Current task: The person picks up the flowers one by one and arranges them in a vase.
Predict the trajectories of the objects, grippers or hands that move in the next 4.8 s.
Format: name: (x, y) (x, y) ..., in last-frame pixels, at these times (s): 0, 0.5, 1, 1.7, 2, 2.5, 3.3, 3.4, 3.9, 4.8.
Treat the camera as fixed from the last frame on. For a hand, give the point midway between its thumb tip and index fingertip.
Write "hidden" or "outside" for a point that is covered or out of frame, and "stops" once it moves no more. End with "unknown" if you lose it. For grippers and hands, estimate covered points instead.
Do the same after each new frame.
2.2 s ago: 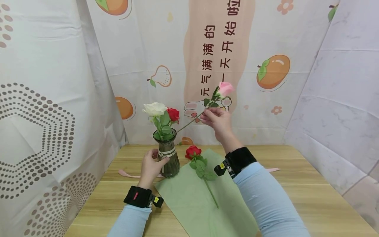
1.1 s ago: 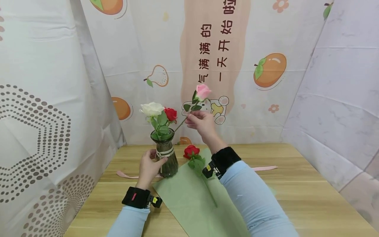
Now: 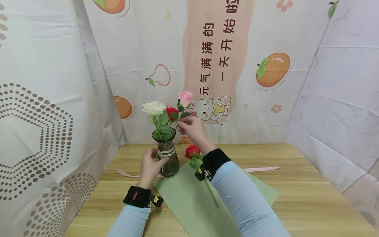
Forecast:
pink rose: (183, 108) (177, 110) (173, 116) (173, 117) (175, 117) (171, 119) stops
right hand: (181, 123) (177, 128) (174, 134) (174, 132) (175, 129) (174, 133) (188, 124) (192, 122) (207, 121) (209, 144)

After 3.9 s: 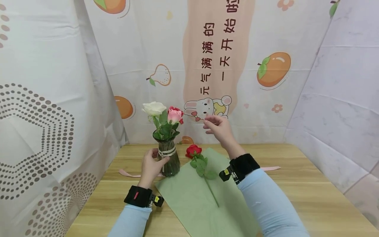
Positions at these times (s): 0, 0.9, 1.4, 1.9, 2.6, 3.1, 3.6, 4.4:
red rose: (202, 170) (202, 170) (202, 170) (202, 170) (202, 170) (197, 167) (192, 166) (191, 166)
right hand: (208, 121) (209, 144) (211, 155) (208, 162) (212, 161) (205, 165) (201, 170) (200, 169)

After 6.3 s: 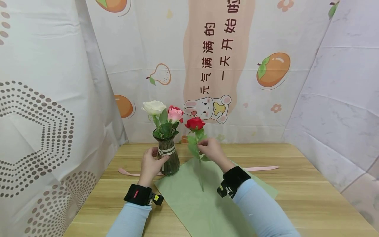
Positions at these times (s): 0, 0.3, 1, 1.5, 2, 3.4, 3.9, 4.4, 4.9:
red rose: (197, 145) (200, 143) (208, 138) (212, 137) (222, 133) (231, 119) (231, 117) (225, 118) (218, 115)
right hand: (201, 148) (204, 144) (211, 138) (216, 136) (226, 132) (239, 117) (240, 113) (234, 113) (225, 112)

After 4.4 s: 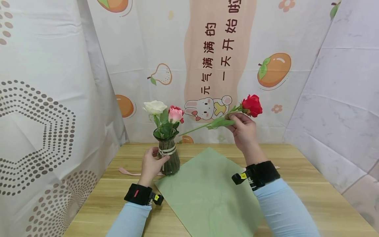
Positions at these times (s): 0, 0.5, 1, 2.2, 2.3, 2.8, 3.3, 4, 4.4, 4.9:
red rose: (226, 118) (219, 115) (211, 113) (203, 110) (201, 110) (191, 112) (181, 115) (176, 117) (173, 118) (171, 120)
right hand: (234, 113) (226, 112) (217, 111) (208, 108) (206, 109) (193, 114) (183, 118) (178, 121) (176, 122) (174, 124)

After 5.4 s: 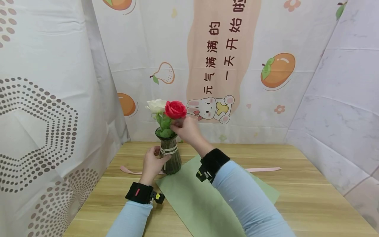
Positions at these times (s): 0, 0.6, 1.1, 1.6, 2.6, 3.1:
left hand: (168, 152) (168, 152) (168, 152) (168, 152) (164, 146) unknown
right hand: (174, 128) (174, 130) (173, 130) (176, 131) (198, 126) unknown

